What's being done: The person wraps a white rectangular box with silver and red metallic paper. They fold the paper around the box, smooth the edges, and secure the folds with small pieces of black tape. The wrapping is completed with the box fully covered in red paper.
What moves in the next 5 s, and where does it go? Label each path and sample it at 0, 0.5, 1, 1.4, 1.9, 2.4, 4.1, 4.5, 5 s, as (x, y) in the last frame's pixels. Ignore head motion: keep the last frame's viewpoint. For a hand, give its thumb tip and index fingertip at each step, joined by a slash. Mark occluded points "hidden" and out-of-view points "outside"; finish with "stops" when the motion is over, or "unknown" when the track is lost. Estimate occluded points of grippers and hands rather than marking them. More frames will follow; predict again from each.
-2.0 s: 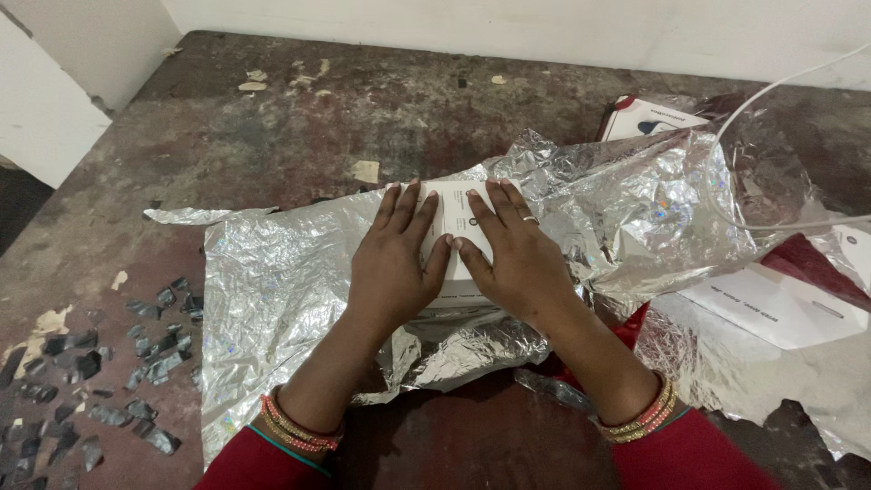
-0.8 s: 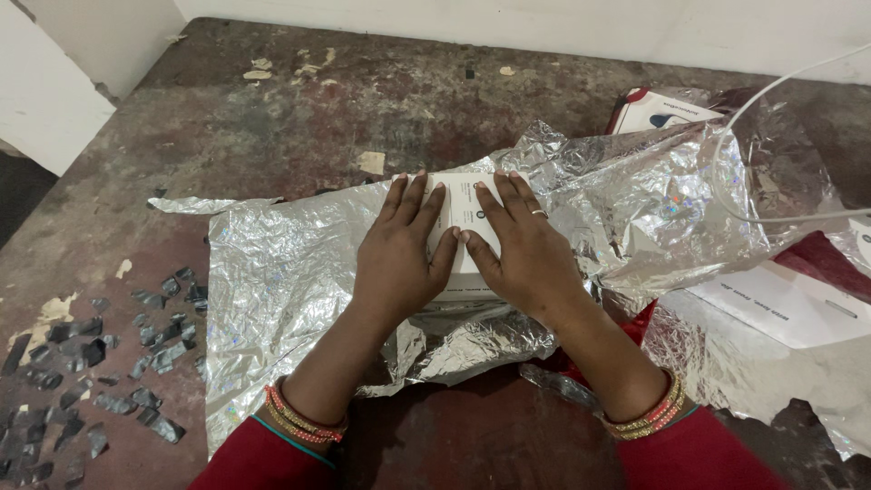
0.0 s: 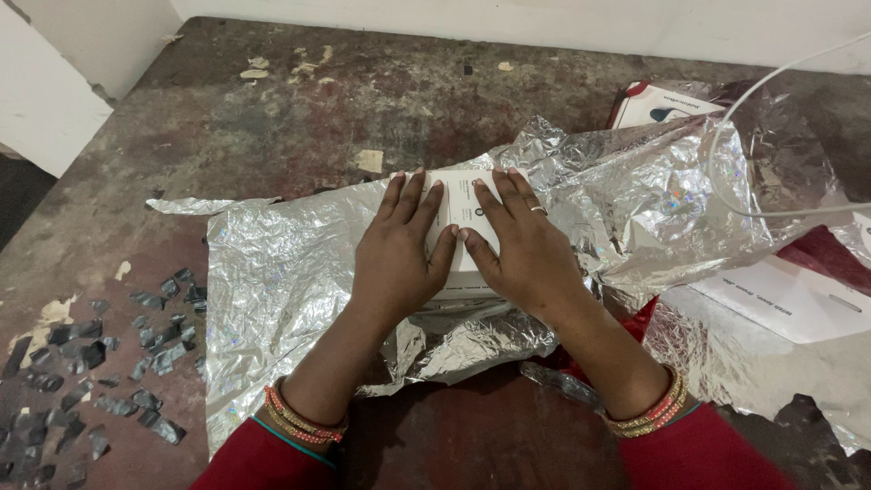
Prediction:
white cardboard box: (457, 222) (457, 222) (457, 222) (457, 222) (457, 222) (457, 222) (457, 222) (475, 255) (472, 249)
silver and red metallic wrapping sheet: (474, 333) (474, 333) (474, 333) (546, 289) (552, 291) (555, 282) (490, 379) (491, 374) (476, 368)
left hand: (449, 229)/(436, 186) (450, 228)/(436, 186) (444, 222)/(432, 183) (531, 337)/(525, 258) (530, 283)/(528, 277) (518, 307)/(522, 300) (460, 411)/(449, 367) (455, 397)/(462, 370) (440, 397)/(429, 387)
right hand: (465, 233)/(483, 185) (468, 233)/(482, 184) (482, 250)/(497, 201) (588, 397)/(578, 370) (546, 386)/(548, 330) (565, 306)/(562, 260) (641, 409)/(672, 360) (519, 326)/(545, 226) (554, 307)/(550, 257)

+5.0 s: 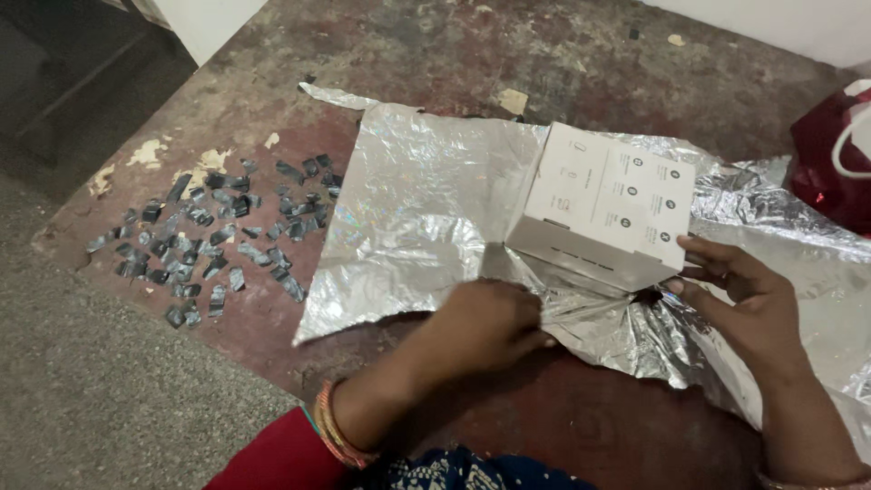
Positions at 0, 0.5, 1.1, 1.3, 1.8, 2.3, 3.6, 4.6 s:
white cardboard box: (606, 204) (608, 203) (618, 191) (604, 204) (598, 210) (584, 213) (600, 199) (600, 199)
silver and red metallic wrapping sheet: (599, 313) (590, 304) (590, 304) (590, 304) (590, 304) (590, 304) (611, 272) (572, 243)
left hand: (538, 335)/(525, 324) (546, 240)/(516, 195) (524, 227)/(519, 175) (517, 223)/(516, 187) (523, 227)/(514, 196) (534, 253)/(516, 189) (556, 251)/(550, 239) (540, 239)/(567, 208)
right hand: (674, 286)/(686, 235) (686, 243)/(678, 206) (678, 266)/(704, 199) (661, 270)/(686, 204) (655, 287)/(675, 207) (716, 252)/(718, 223) (685, 287)/(696, 267) (592, 283)/(597, 240)

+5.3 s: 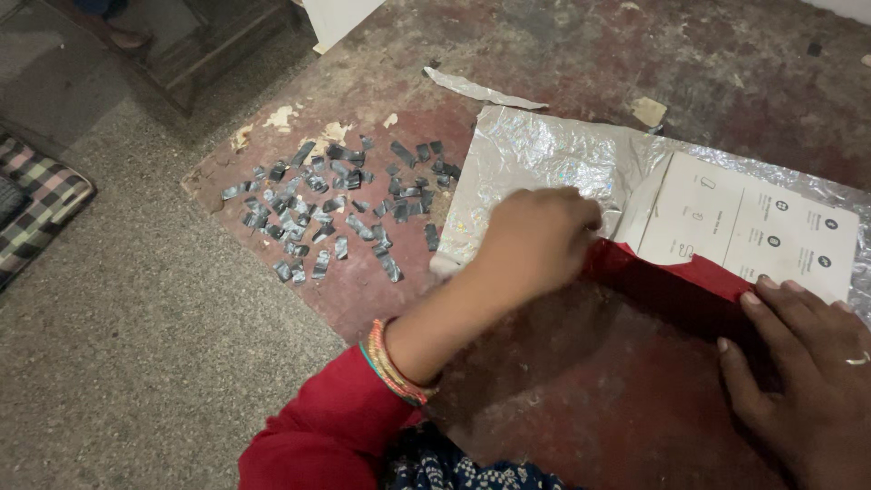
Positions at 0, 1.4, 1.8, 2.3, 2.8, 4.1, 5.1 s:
white cardboard box: (749, 234) (749, 234) (749, 234) (749, 234) (749, 234) (749, 234) (727, 237)
silver and red metallic wrapping sheet: (674, 289) (692, 294) (693, 295) (716, 308) stops
small black tape piece: hidden (435, 139) (491, 136) (779, 280) (774, 276) (759, 256) (759, 256)
left hand: (576, 237)/(582, 228) (432, 140)/(422, 131) (479, 130)/(475, 122) (737, 268)/(772, 242) (738, 268)/(749, 254) (640, 150)/(660, 118) (667, 144)/(679, 129)
right hand: (729, 338)/(754, 303) (729, 347)/(752, 304) (730, 348)/(751, 301) (730, 354)/(750, 305) (730, 351)/(749, 305) (826, 205)/(854, 156) (771, 213)/(785, 181)

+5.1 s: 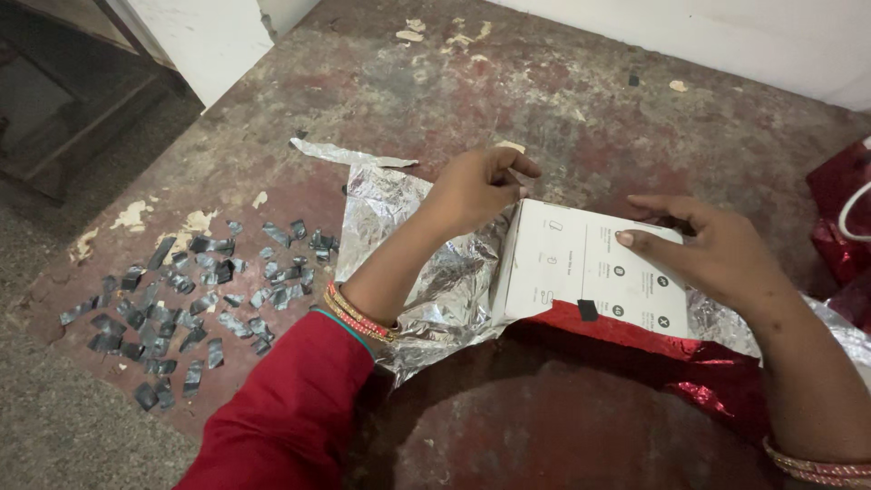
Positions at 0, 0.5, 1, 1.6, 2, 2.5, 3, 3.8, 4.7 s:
white cardboard box: (593, 269) (598, 278) (589, 296) (590, 303) stops
silver and red metallic wrapping sheet: (606, 336) (608, 349) (471, 337) (577, 379) (584, 390) (591, 401) (591, 401) (591, 398) (608, 422)
left hand: (525, 192)/(533, 175) (516, 195)/(521, 180) (542, 232)/(527, 200) (550, 256)/(533, 231) (549, 257)/(534, 222) (543, 250)/(530, 238) (515, 223)/(509, 180) (517, 227)/(522, 216) (536, 420)/(533, 383)
right hand: (622, 241)/(631, 206) (619, 273)/(633, 237) (614, 274)/(629, 244) (618, 283)/(630, 252) (625, 281)/(635, 241) stops

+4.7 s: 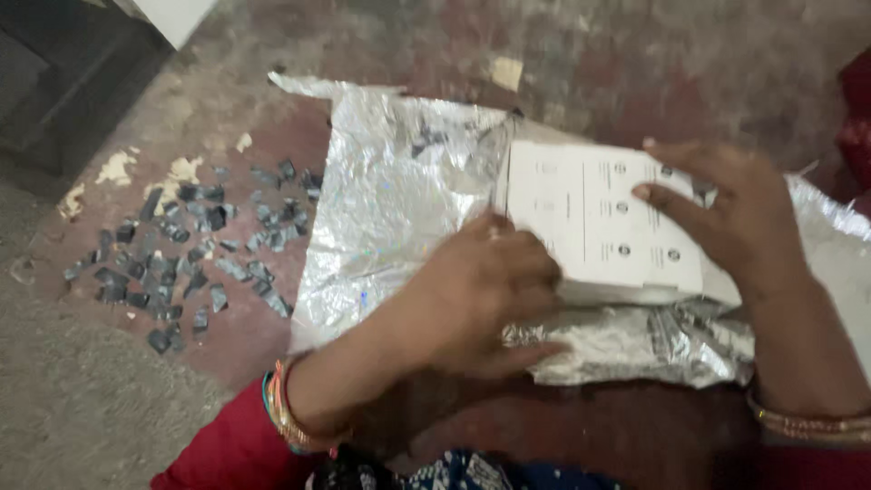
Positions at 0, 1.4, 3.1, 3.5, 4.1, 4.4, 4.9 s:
silver and red metallic wrapping sheet: (612, 343) (625, 312) hidden hidden (485, 250) (485, 256) (497, 278)
small black tape piece: hidden (585, 274) (599, 288) stops
small black tape piece: hidden hidden hidden (270, 194) (251, 168) (460, 135) (647, 133)
left hand: (537, 344)/(533, 308) (570, 301)/(586, 286) (244, 225)/(250, 210) (273, 202)/(258, 193) (276, 181)/(269, 169) (472, 154)/(470, 131) (665, 151)/(665, 124)
right hand: (637, 199)/(651, 154) (611, 274)/(661, 168) unknown

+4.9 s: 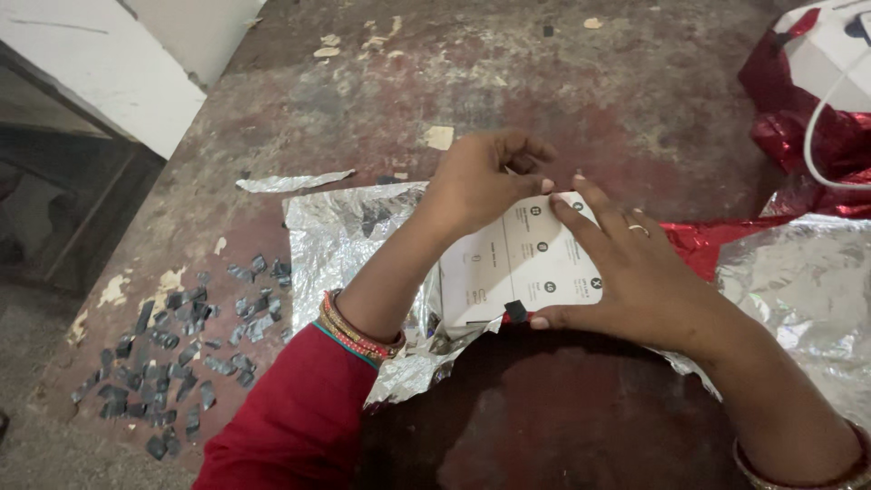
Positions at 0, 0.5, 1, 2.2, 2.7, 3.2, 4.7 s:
silver and red metallic wrapping sheet: (435, 320) (429, 314) (428, 315) (428, 292) (422, 298) (423, 300) (474, 333)
left hand: (549, 184)/(548, 161) (550, 181)/(551, 161) (554, 189)/(548, 170) (450, 208)/(458, 170) (428, 215)/(441, 173) (432, 210)/(439, 198) (472, 252)/(444, 216)

